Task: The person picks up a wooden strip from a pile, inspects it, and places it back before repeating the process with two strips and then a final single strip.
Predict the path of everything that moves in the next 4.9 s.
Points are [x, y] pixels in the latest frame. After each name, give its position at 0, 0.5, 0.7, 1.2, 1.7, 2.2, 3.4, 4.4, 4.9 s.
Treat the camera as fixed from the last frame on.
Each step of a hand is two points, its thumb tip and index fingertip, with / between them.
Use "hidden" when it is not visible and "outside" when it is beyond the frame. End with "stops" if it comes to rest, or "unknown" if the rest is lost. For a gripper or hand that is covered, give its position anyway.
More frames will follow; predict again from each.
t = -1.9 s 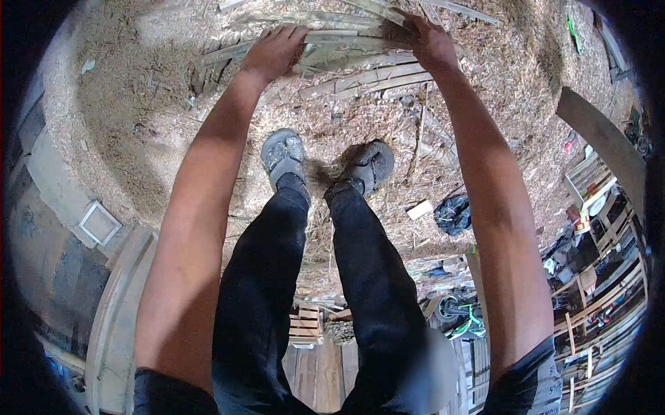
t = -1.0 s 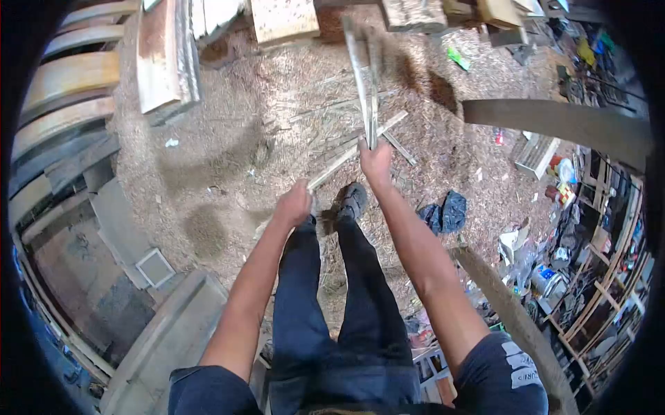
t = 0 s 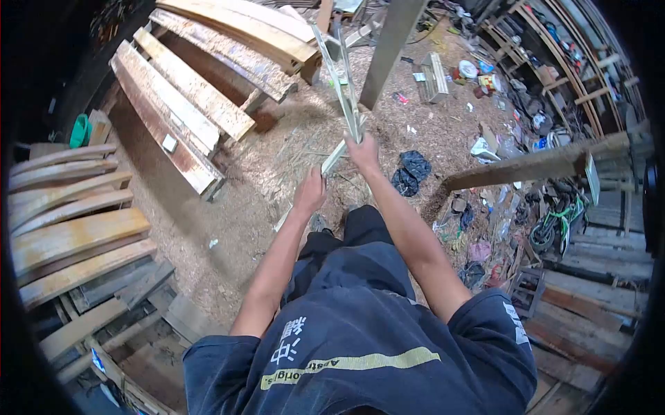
bunch of long thin wooden strips: [351, 114] [459, 130] [481, 152] [525, 218] [513, 310] [504, 347] [531, 338] [517, 328] [512, 322]
bunch of pale wooden strips: [319, 173] [412, 188] [438, 197] [463, 229] [501, 277] [503, 326] [549, 322] [517, 323] [509, 318]
left hand: [324, 178]/[319, 169] [398, 175]/[396, 162] [427, 182]/[425, 170] [431, 216]/[422, 221] [467, 260]/[459, 265] [467, 304]/[464, 305] [530, 310]/[526, 310] [504, 315]/[503, 314] [499, 310]/[497, 311]
right hand: [347, 134]/[355, 140] [431, 140]/[432, 146] [453, 158]/[454, 164] [498, 210]/[495, 212] [491, 294]/[486, 294] [472, 328]/[466, 325] [511, 326]/[510, 326] [503, 320]/[502, 321] [499, 316]/[499, 317]

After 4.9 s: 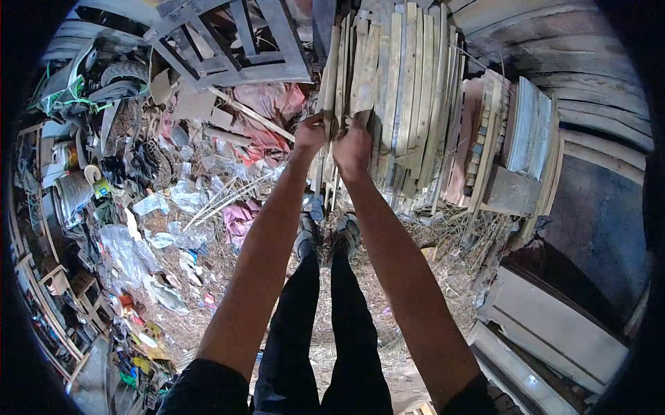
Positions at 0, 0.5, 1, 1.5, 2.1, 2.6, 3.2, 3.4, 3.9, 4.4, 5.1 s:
bunch of long thin wooden strips: [342, 106] [326, 108] [326, 108] hidden hidden hidden hidden hidden hidden hidden hidden
bunch of pale wooden strips: [328, 99] [312, 100] [312, 100] hidden hidden hidden hidden hidden hidden hidden hidden
left hand: [323, 121]/[329, 114] [313, 125]/[319, 119] [239, 276]/[243, 265] outside outside outside outside outside outside outside [334, 400]/[335, 398]
right hand: [342, 130]/[347, 121] [347, 131]/[347, 124] [340, 298]/[357, 299] unknown

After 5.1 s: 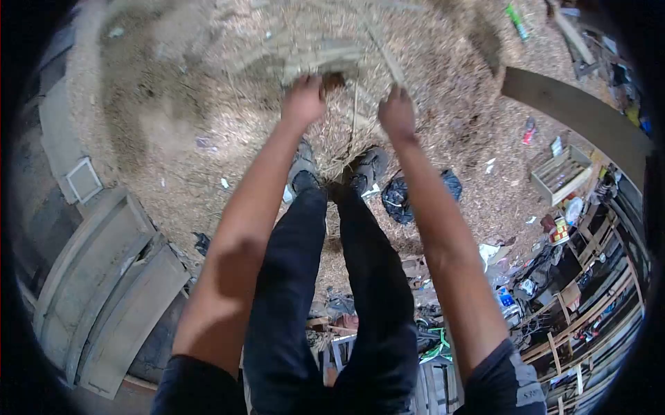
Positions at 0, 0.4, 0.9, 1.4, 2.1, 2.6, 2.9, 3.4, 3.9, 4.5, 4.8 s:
bunch of shorter flat wooden strips: [320, 60] [332, 61] [339, 82] [345, 106] [382, 220] hidden hidden outside outside outside outside
pair of long narrow wooden strips: [386, 56] [384, 64] [374, 65] [382, 82] [470, 130] hidden outside outside outside outside outside
left hand: [319, 95]/[316, 79] [332, 71]/[329, 49] [337, 92]/[337, 81] [348, 125]/[333, 117] [397, 235]/[369, 215] unknown
right hand: [384, 99]/[395, 85] [385, 76]/[393, 64] [369, 82]/[380, 78] [367, 87]/[374, 89] [460, 166]/[460, 153] unknown

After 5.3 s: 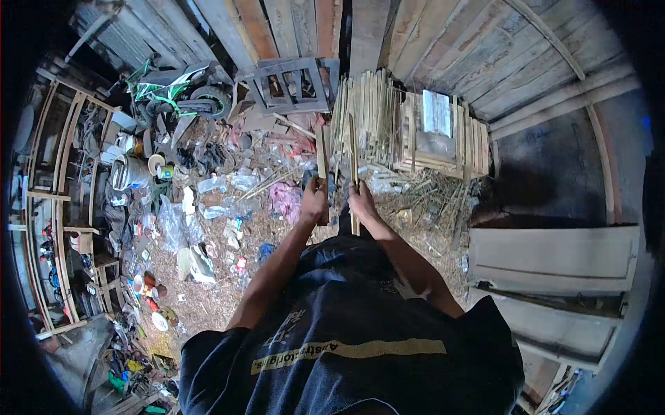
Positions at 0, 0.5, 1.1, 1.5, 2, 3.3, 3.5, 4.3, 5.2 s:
bunch of shorter flat wooden strips: [321, 170] [340, 109] [342, 106] [339, 106] [337, 101] hidden hidden hidden hidden
pair of long narrow wooden strips: [353, 172] [357, 101] [348, 101] [344, 99] [342, 97] hidden hidden hidden hidden
left hand: [321, 183]/[323, 178] [343, 121]/[339, 122] [337, 112]/[337, 112] [335, 117]/[336, 117] [325, 119]/[324, 120] [440, 248]/[440, 243] [445, 306]/[443, 301] [443, 389]/[444, 386] outside
right hand: [350, 181]/[351, 186] [358, 120]/[358, 122] [344, 113]/[350, 109] [344, 118]/[347, 108] [350, 117]/[349, 113] [442, 296]/[438, 298] [433, 338]/[430, 339] [420, 397]/[415, 398] outside

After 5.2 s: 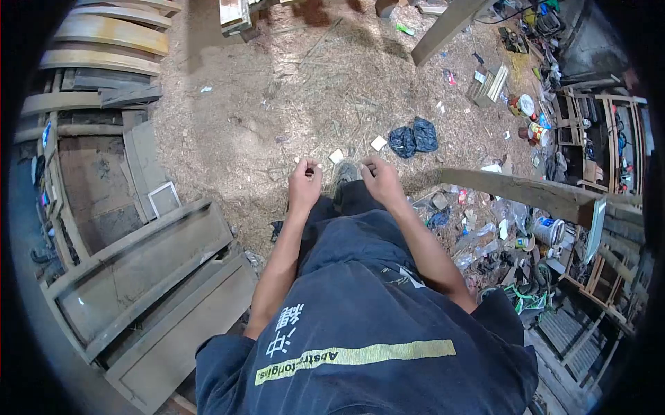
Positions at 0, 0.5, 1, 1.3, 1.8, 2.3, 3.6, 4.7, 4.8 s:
bundle of short wooden slats: [364, 108] [364, 108] [364, 108] [361, 104] [360, 105] [362, 100] [354, 85] [394, 121] [394, 128]
left hand: [319, 166]/[317, 164] [331, 101]/[329, 100] [350, 103]/[349, 100] [355, 103]/[356, 94] [352, 108]/[352, 97] [353, 101]/[354, 96] [344, 88]/[345, 78] [377, 94]/[396, 89] [381, 101]/[399, 97]
right hand: [362, 167]/[364, 164] [360, 105]/[363, 103] [364, 108]/[364, 105] [364, 109]/[364, 103] [365, 114]/[368, 103] [368, 107]/[371, 97] [365, 89]/[366, 81] [403, 140]/[420, 126] [398, 150]/[420, 136]

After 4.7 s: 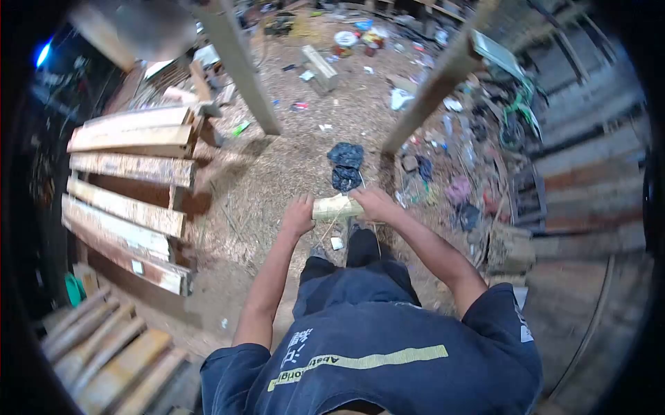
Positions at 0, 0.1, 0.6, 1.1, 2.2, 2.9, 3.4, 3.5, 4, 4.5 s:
bundle of short wooden slats: [336, 206] [344, 213] [442, 225] [487, 270] [531, 274] [527, 269] [513, 272] [507, 273] [476, 281] [467, 291]
left hand: [311, 218]/[312, 200] [318, 220]/[320, 203] [416, 215]/[420, 205] [483, 257]/[484, 252] [532, 274]/[530, 273] [516, 262]/[509, 261] [505, 268]/[502, 268] [497, 268]/[495, 267] [472, 273]/[470, 273] [469, 279]/[468, 278]
right hand: [359, 216]/[352, 195] [366, 225]/[362, 202] [459, 245]/[472, 227] [483, 285]/[493, 278] [524, 281]/[522, 283] [528, 272]/[525, 273] [507, 272]/[505, 272] [504, 271]/[501, 271] [469, 273]/[468, 273] [466, 284]/[465, 284]

